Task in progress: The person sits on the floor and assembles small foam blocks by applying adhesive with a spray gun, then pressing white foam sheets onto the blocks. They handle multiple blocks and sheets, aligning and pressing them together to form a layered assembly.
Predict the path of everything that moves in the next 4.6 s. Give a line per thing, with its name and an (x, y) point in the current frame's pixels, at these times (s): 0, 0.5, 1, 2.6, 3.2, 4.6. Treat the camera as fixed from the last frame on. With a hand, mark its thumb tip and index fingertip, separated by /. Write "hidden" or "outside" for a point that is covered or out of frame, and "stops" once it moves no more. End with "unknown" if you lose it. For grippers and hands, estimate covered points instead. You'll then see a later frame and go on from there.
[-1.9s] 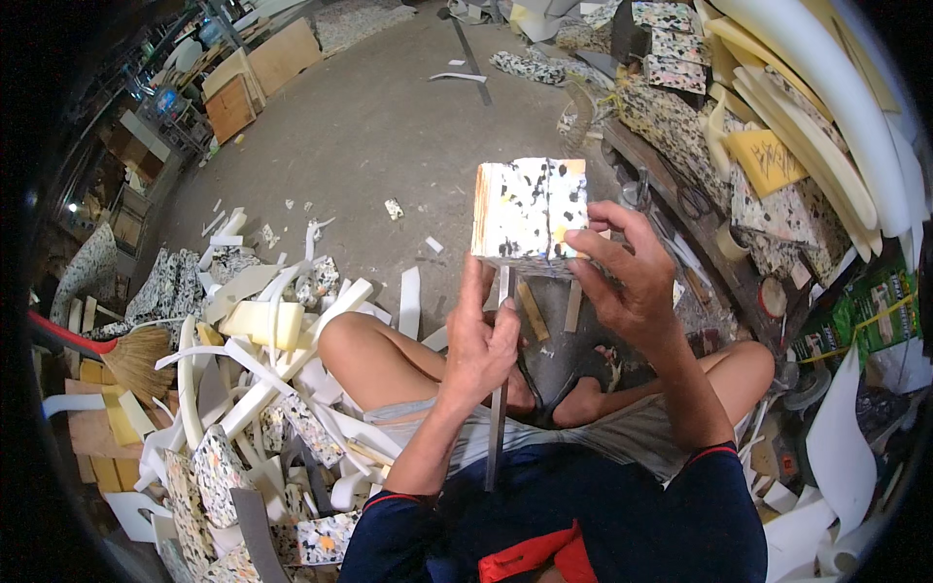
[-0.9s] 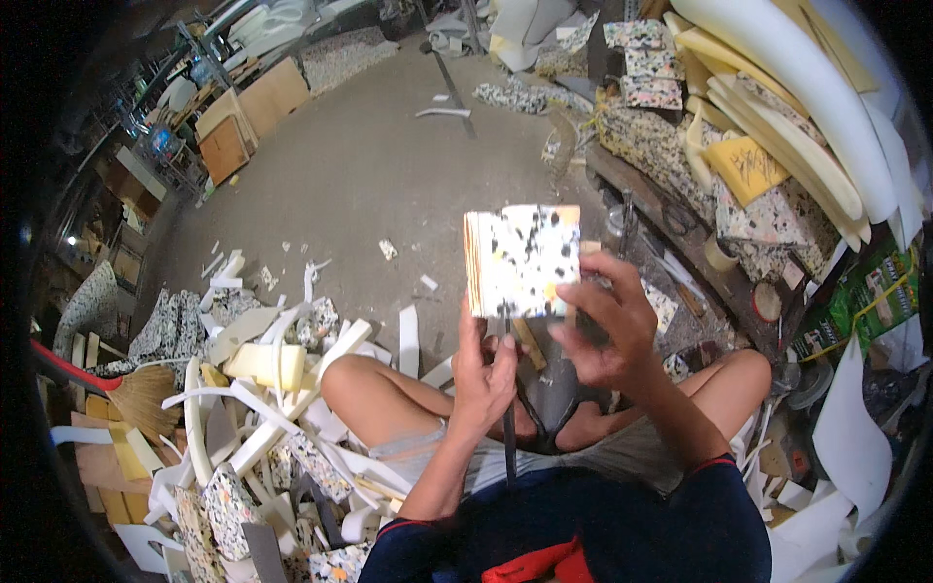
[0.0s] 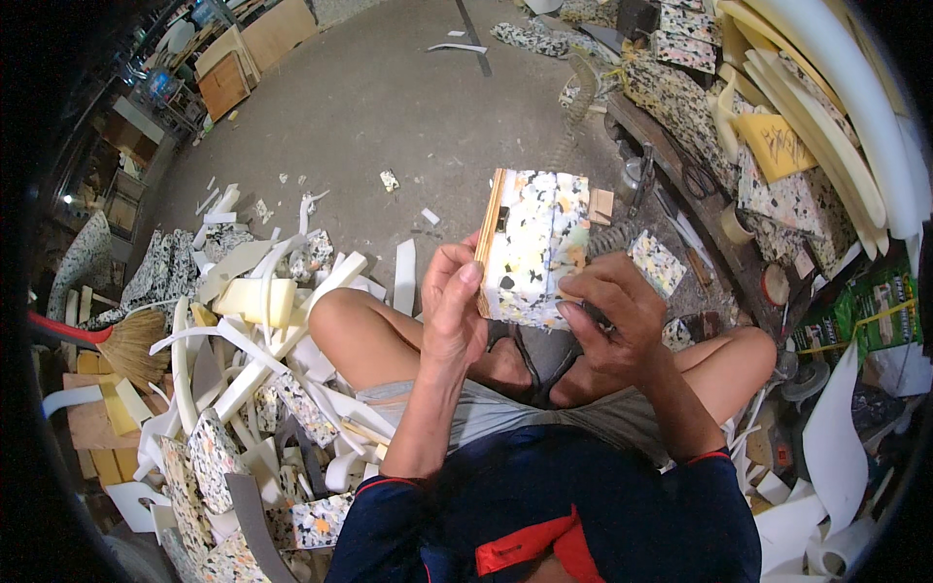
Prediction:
speckled foam block on plywood with metal bar: (534, 248) (524, 256) (516, 278) (511, 277) (469, 271) hidden
left hand: (468, 264)/(477, 258) (507, 322)/(467, 226) (535, 309)/(460, 236) (498, 289)/(472, 246) (412, 266)/(448, 237) (460, 247)/(438, 243)
right hand: (566, 304)/(567, 283) (562, 279)/(570, 246) (558, 285)/(573, 238) (565, 299)/(564, 234) (567, 274)/(591, 195) (459, 244)/(461, 225)

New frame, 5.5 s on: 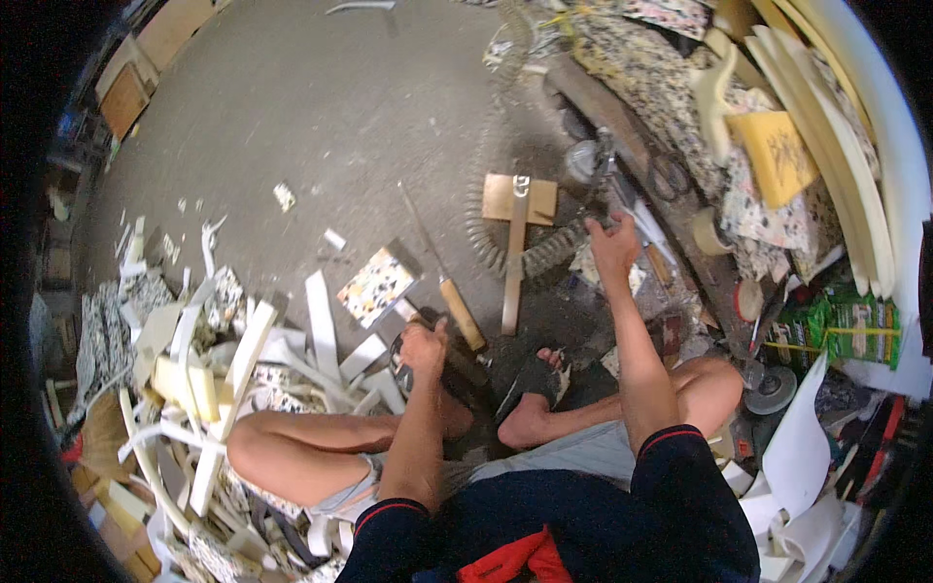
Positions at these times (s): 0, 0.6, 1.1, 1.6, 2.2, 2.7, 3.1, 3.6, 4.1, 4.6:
speckled foam block on plywood with metal bar: (378, 287) (366, 261) (318, 149) (330, 191) (323, 198) (328, 203) (345, 211) (351, 223) (344, 219) (311, 207)
metal spray gun with coiled hose: (589, 163) (591, 167) (554, 336) (416, 431) (409, 409) (451, 373) (432, 428) (422, 392) (458, 404) (475, 398)
left hand: (443, 323)/(417, 332) (402, 301)/(407, 307) (262, 286)/(246, 296) (262, 302)/(246, 312) (263, 307)/(247, 318) (265, 309)/(251, 322) (273, 309)/(258, 316) (279, 313)/(263, 320) (275, 311)/(262, 317) (280, 315)/(261, 312)
right hand: (584, 224)/(613, 211) (600, 175)/(609, 171) (612, 338)/(596, 309) (468, 432)/(455, 385) (456, 426)/(462, 364) (494, 390)/(504, 338) (483, 424)/(481, 399) (472, 375)/(479, 363) (499, 400)/(502, 377) (517, 413)/(511, 376)

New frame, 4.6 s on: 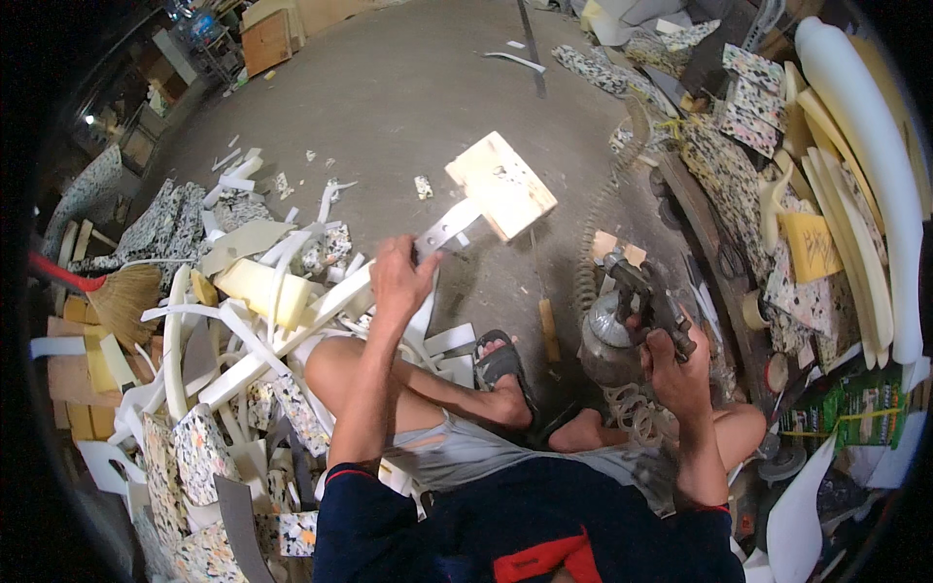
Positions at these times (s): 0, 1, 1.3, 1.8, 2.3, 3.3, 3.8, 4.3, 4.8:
speckled foam block on plywood with metal bar: (500, 187) (523, 185) (536, 196) (530, 202) (525, 194) (450, 76) (536, 91) (470, 80) (569, 138)
metal spray gun with coiled hose: (617, 318) (616, 303) (588, 320) (613, 304) (615, 336) (678, 272) stops
white rectangular foam sheet: hidden hidden hidden hidden hidden (724, 462) (708, 455) (694, 446) (785, 428)
left hand: (436, 253)/(415, 246) (446, 260)/(439, 259) (449, 262)/(444, 261) (447, 266)/(444, 265) (448, 261)/(438, 261) (411, 166)/(401, 173) (488, 172)/(458, 188) (410, 184)/(389, 204) (485, 219)/(464, 220)
right hand: (645, 328)/(636, 317) (648, 302)/(632, 309) (625, 312)/(608, 316) (659, 290)/(640, 305) (663, 326)/(650, 325) (661, 300)/(674, 291) (705, 473)/(715, 468) (705, 444)/(714, 437) (806, 428)/(811, 422)

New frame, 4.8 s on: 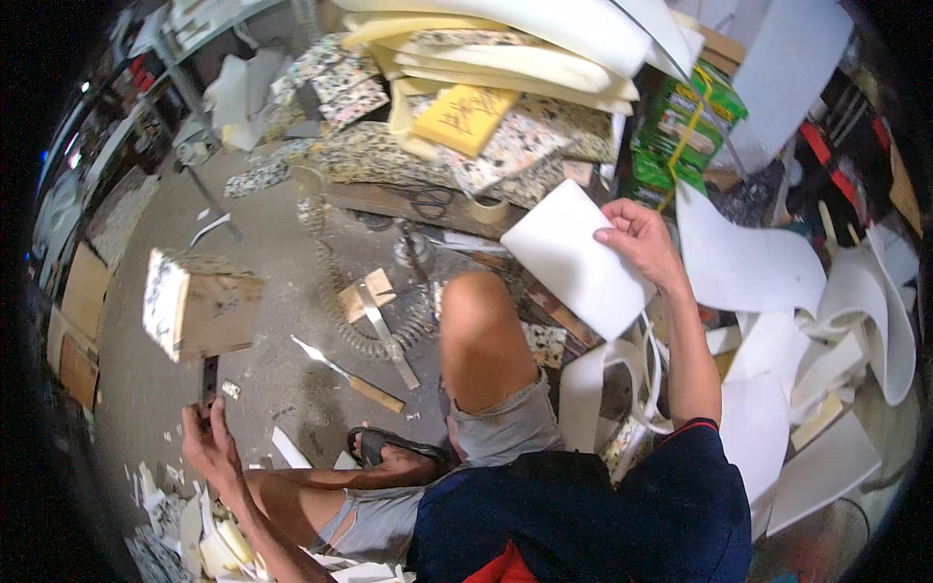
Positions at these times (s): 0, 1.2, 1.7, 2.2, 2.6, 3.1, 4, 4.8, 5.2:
speckled foam block on plywood with metal bar: (201, 306) (295, 403) (292, 394) (288, 393) (294, 391) (304, 392) (305, 392) (259, 383) (255, 390)
white rectangular foam sheet: (580, 258) (351, 401) (345, 403) (340, 406) (342, 408) (335, 422) (338, 424) (287, 331) (280, 338)
left hand: (211, 403)/(207, 414) (267, 486)/(261, 486) (275, 488)/(268, 485) (273, 491)/(268, 486) (273, 491)/(269, 491) (277, 497)/(266, 487) (275, 498)/(266, 490) (264, 456)/(246, 460) (251, 463)/(243, 465)
right hand: (595, 235)/(598, 223) (335, 377)/(299, 364) (324, 384)/(296, 366) (317, 388)/(294, 372) (319, 395)/(298, 377) (324, 413)/(295, 385) (316, 409)/(296, 361) (317, 404)/(252, 349) (300, 388)/(246, 353)

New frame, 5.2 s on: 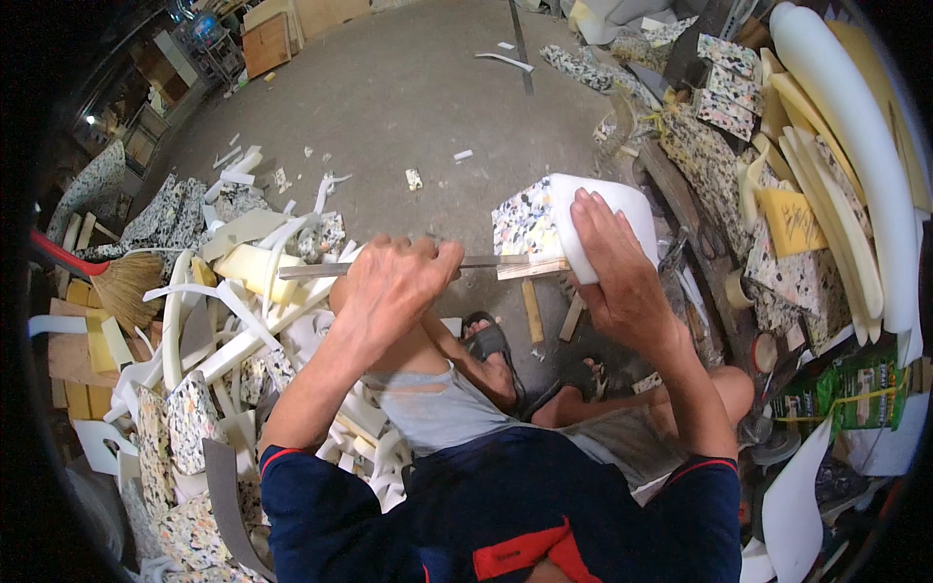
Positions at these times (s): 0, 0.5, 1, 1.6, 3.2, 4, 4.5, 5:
speckled foam block on plywood with metal bar: (528, 229) (524, 228) (528, 236) (518, 202) (499, 202) (449, 254) (469, 263) (460, 256)
white rectangular foam sheet: (605, 226) (607, 229) (625, 247) (590, 188) (526, 144) (497, 198) (516, 202) (522, 202)
left hand: (441, 269)/(433, 264) (436, 274)/(429, 266) (433, 287)/(435, 276) (448, 262)/(428, 249) (411, 235)/(387, 223) (418, 289)/(411, 294) (426, 267)/(422, 259) (426, 264)/(421, 259)
right hand: (576, 275)/(577, 204) (563, 299)/(571, 208) (528, 336)/(568, 198) (555, 280)/(582, 182) (613, 147)/(626, 134) (523, 323)/(541, 308) (530, 325)/(541, 312) (525, 320)/(534, 306)

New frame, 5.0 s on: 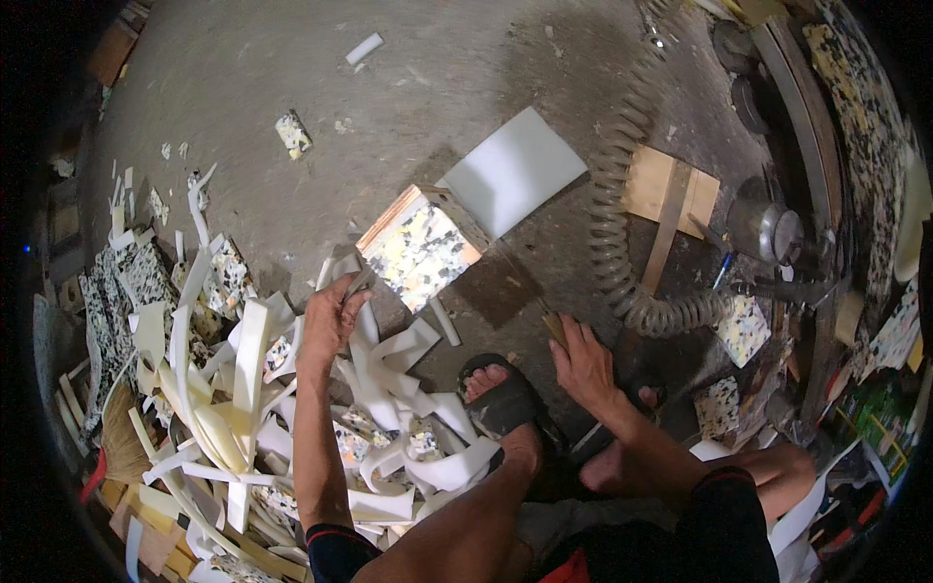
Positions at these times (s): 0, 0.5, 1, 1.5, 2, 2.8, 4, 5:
speckled foam block on plywood with metal bar: (420, 246) (412, 247) (410, 240) (374, 271) (447, 311) (433, 296) (284, 261) outside
white rectangular foam sheet: (513, 172) (513, 172) (513, 172) (513, 172) (513, 172) (513, 172) (500, 146) hidden
long knife with wooden handle: (525, 284) (490, 253) (494, 244) (549, 303) (525, 287) (518, 284) (564, 365) (564, 365)
left hand: (369, 293)/(359, 278) (360, 293)/(352, 280) (361, 289)/(351, 274) (328, 319)/(318, 307) (340, 242)/(344, 235) (368, 203)/(370, 194) (233, 313)/(218, 312) (187, 544)/(157, 554)
right hand: (553, 344)/(563, 313) (538, 316)/(545, 285) (539, 319)/(546, 290) (584, 378)/(592, 355) (580, 358)/(584, 329) (564, 328)/(566, 297) (520, 182)/(526, 126) unknown

